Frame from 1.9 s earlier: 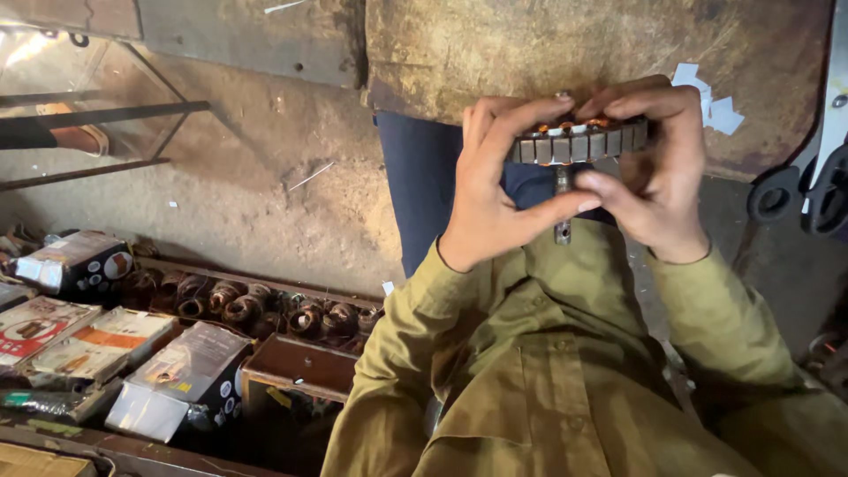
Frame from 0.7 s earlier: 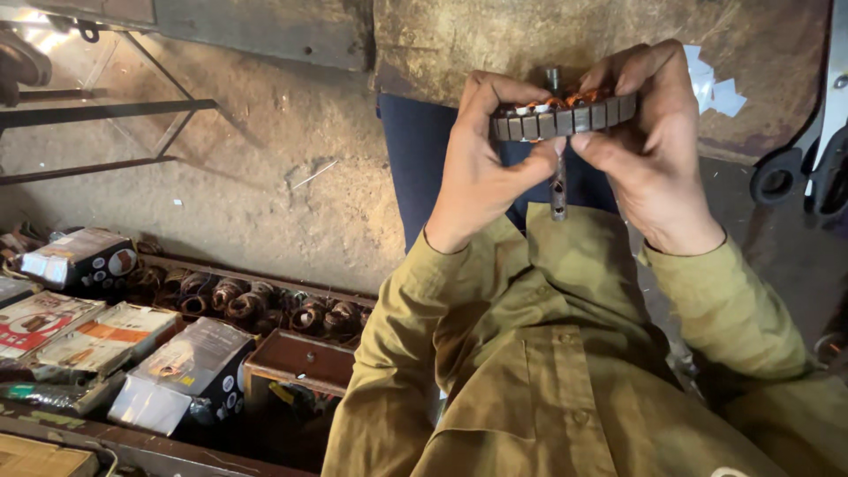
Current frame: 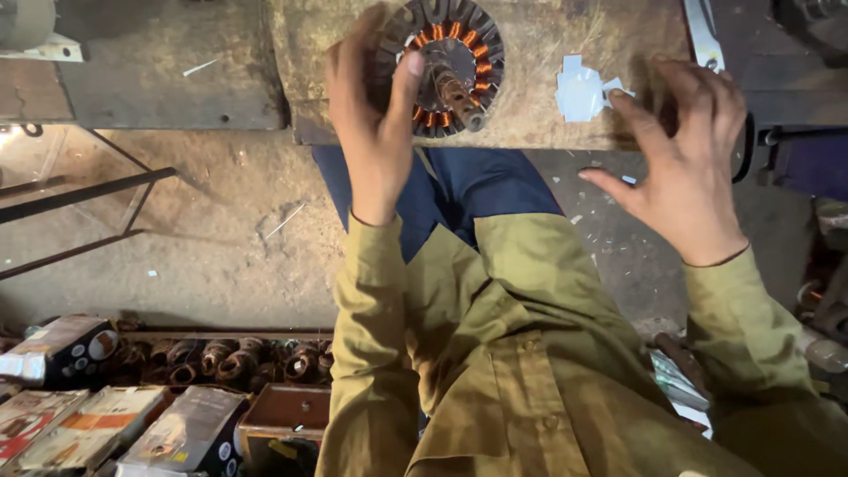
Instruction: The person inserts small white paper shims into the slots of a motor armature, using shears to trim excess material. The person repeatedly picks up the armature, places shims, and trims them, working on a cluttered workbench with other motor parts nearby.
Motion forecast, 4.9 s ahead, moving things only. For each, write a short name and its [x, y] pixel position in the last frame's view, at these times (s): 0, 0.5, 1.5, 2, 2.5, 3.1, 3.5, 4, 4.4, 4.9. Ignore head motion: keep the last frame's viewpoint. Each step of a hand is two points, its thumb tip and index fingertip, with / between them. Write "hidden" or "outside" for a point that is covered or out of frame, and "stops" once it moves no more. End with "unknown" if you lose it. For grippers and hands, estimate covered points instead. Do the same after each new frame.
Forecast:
motor armature with copper coils and shaft: [440, 69] [445, 91] [445, 91] [445, 91] [445, 91] [461, 94] [469, 144] stops
small white paper shim: hidden hidden [537, 219] [545, 216] [530, 230] [516, 103] [498, 161] [496, 159] [498, 149] [502, 145]
left hand: [411, 56]/[381, 24] [479, 197]/[468, 186] [524, 224]/[522, 215] [538, 238]/[530, 218] [536, 235]/[520, 223] [461, 100]/[430, 52] [481, 168]/[460, 129] [491, 166]/[465, 127] [494, 157]/[468, 120] [494, 155]/[466, 121]
right hand: [594, 177]/[630, 110] [578, 176]/[610, 119] [545, 220]/[545, 207] [550, 211]/[555, 208] [538, 226]/[541, 216] [531, 104]/[532, 101] [503, 176]/[507, 171] [511, 158]/[517, 156] [516, 148]/[508, 152] [521, 144]/[513, 150]

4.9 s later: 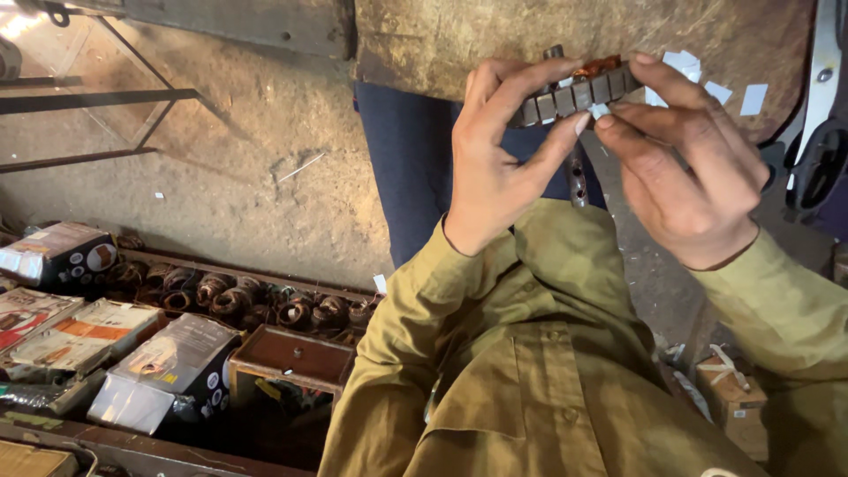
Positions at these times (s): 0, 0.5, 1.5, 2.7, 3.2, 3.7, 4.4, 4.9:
motor armature with copper coils and shaft: [570, 97] [588, 82] [600, 113] [602, 130] [613, 133] [622, 129] [624, 127] [630, 121]
small white paper shim: [599, 111] [631, 133] [633, 157] [631, 157] [642, 152] [650, 146] [653, 147] [657, 136]
left hand: [583, 122]/[565, 76] [587, 141]/[560, 93] [598, 145]/[596, 97] [610, 157]/[605, 108] [622, 163]/[617, 112] [635, 156]/[629, 105] [631, 155]/[627, 108] [644, 150]/[636, 100]
right hand: [620, 113]/[612, 119] [642, 134]/[667, 131] [643, 157]/[668, 155] [636, 160]/[643, 160] [652, 159]/[655, 151] [664, 163]/[661, 155] [664, 165]/[663, 148] [657, 151]/[664, 144]

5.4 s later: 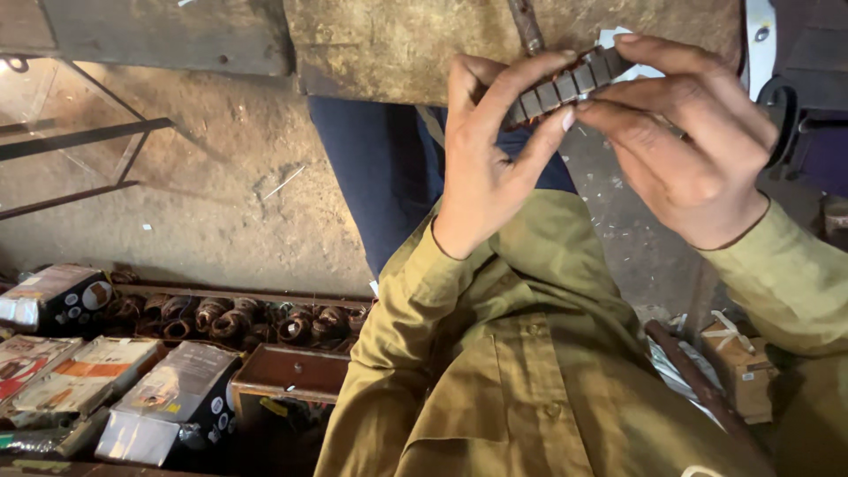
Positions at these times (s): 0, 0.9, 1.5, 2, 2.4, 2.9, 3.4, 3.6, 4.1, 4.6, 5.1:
motor armature with copper coils and shaft: [559, 86] [535, 118] [538, 147] [540, 130] [544, 119] [530, 127] [489, 62] [489, 52] [524, 55] stops
large black-handled shears: [763, 66] [763, 66] [763, 66] [763, 66] [763, 66] [763, 66] [763, 66] [763, 66] [763, 66] [757, 99] [678, 178]
small white paper shim: [583, 98] [547, 136] [550, 155] [550, 118] [562, 106] hidden hidden hidden hidden hidden hidden
small white paper shim: [693, 65] [693, 65] [693, 65] [693, 65] [693, 65] [693, 65] [693, 65] [693, 65] [668, 117] [547, 183] [566, 177]
left hand: [574, 117]/[557, 70] [563, 177]/[525, 89] [566, 210]/[538, 140] [560, 179]/[526, 103] [528, 162]/[524, 99] [531, 155]/[513, 119] [473, 69]/[463, 44] [451, 64]/[431, 16] [535, 197]/[530, 189] [537, 175]/[537, 174] [555, 174]/[561, 164]
right hand: [595, 105]/[584, 98] [552, 155]/[589, 88] [553, 192]/[594, 141] [553, 154]/[600, 99] [565, 126]/[609, 78] [547, 144]/[601, 98] [658, 101]/[718, 72] [617, 146]/[663, 105] [650, 141]/[670, 124] [686, 161]/[720, 142] [630, 227]/[631, 213]

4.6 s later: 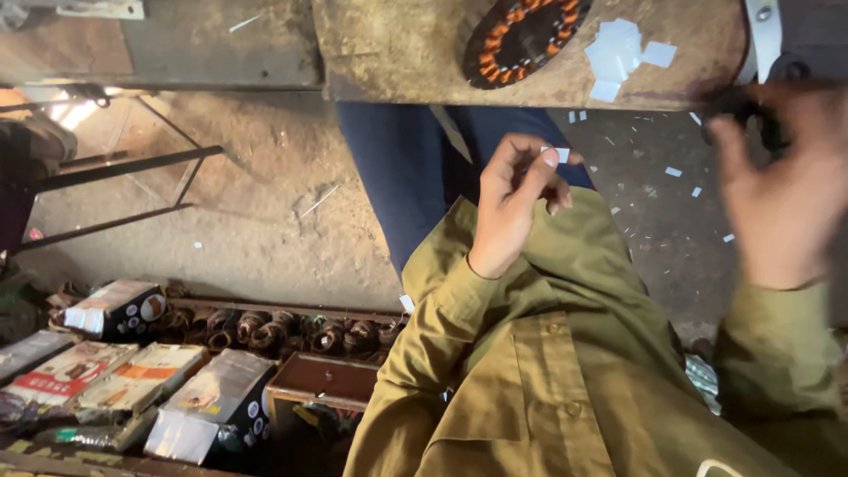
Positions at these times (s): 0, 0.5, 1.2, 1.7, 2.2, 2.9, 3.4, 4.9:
motor armature with copper coils and shaft: [527, 32] [527, 32] [527, 32] [527, 32] [527, 32] [527, 32] [527, 32] [537, 66]
large black-handled shears: [766, 56] [693, 147] [605, 203] [757, 28] [726, 41] stops
small white paper shim: [556, 155] [576, 150] [576, 142] [569, 161] [559, 173] [554, 168] hidden [546, 79]
left hand: [552, 157]/[553, 157] [570, 156]/[577, 148] [571, 148]/[574, 140] [561, 165]/[562, 150] [554, 177]/[551, 165] [562, 179]/[549, 165] [555, 40]/outside [546, 93]/[536, 41]
right hand: [708, 138]/[740, 114] [653, 208]/[654, 196] [581, 259]/[596, 238] [700, 87]/[731, 57] [574, 183]/[579, 163] [581, 173]/[580, 156] [670, 63]/[660, 57] [577, 95]/[589, 78]

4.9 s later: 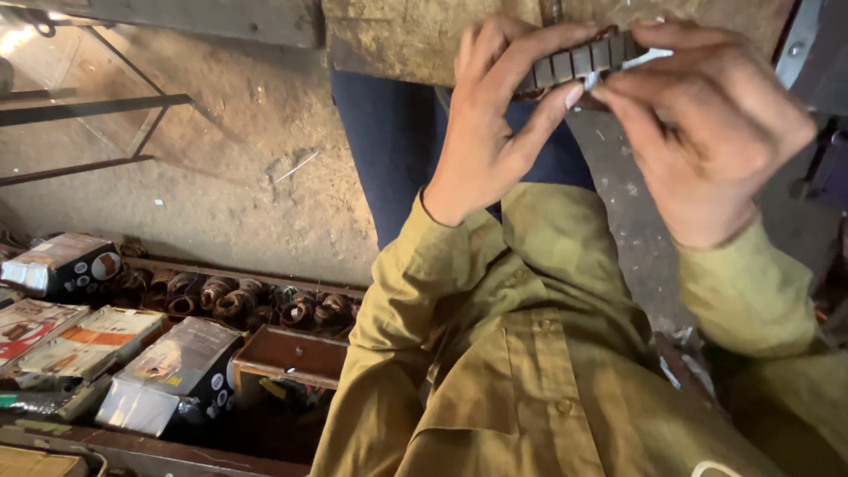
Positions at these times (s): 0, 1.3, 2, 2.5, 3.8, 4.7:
motor armature with copper coils and shaft: [572, 61] [560, 86] [549, 85] [521, 20] [516, 10] [516, 10]
large black-handled shears: [792, 60] [792, 60] [792, 60] [792, 60] [677, 192] [758, 129]
small white paper shim: [591, 81] [560, 105] hidden hidden hidden hidden
small white paper shim: [695, 61] [695, 61] [695, 61] [695, 61] [602, 133] [588, 139]
left hand: [575, 91]/[576, 32] [537, 121]/[497, 62] [544, 112]/[519, 66] [500, 11]/outside [591, 146]/[597, 137] [574, 149]/[575, 130]
right hand: [606, 96]/[622, 80] [581, 109]/[629, 63] [564, 107]/[633, 57] [665, 114]/[726, 75] [660, 225]/[623, 224] [698, 139]/[768, 131]

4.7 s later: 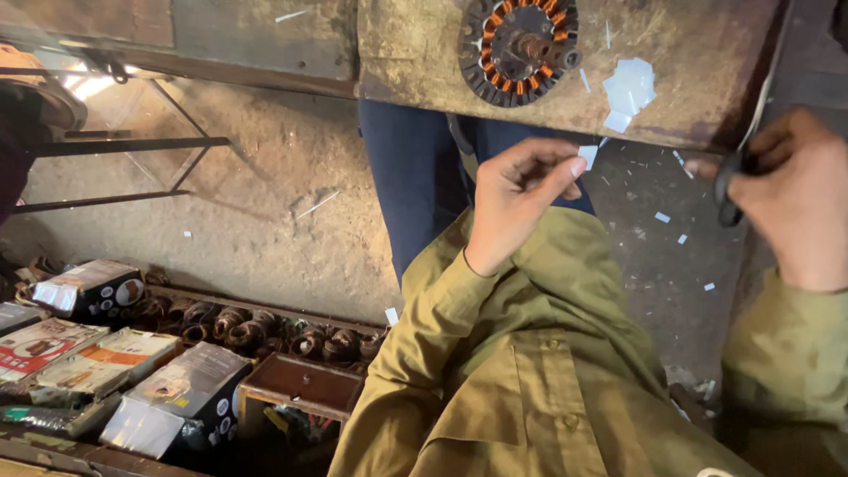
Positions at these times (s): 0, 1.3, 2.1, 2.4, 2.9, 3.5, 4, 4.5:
motor armature with copper coils and shaft: [519, 45] [519, 45] [519, 45] [519, 45] [555, 84] [552, 109] [556, 101] [557, 95]
large black-handled shears: [745, 146] [738, 90] stops
small white paper shim: [587, 156] [591, 194] [566, 194] [633, 145] [595, 95] [568, 132] [575, 112] [573, 110]
left hand: [575, 166]/[576, 151] [578, 204]/[577, 186] [569, 200]/[555, 188] [564, 142]/[524, 94] [536, 109]/[538, 68] [545, 130]/[544, 83] [563, 123]/[549, 78] [562, 120]/[553, 77]
right hand: [696, 166]/[762, 157] [591, 196]/[604, 189] [573, 193]/[577, 181] [635, 143]/[633, 138] [599, 93]/[614, 86] [570, 142]/[577, 134] [584, 115]/[584, 116] [592, 116]/[586, 107]

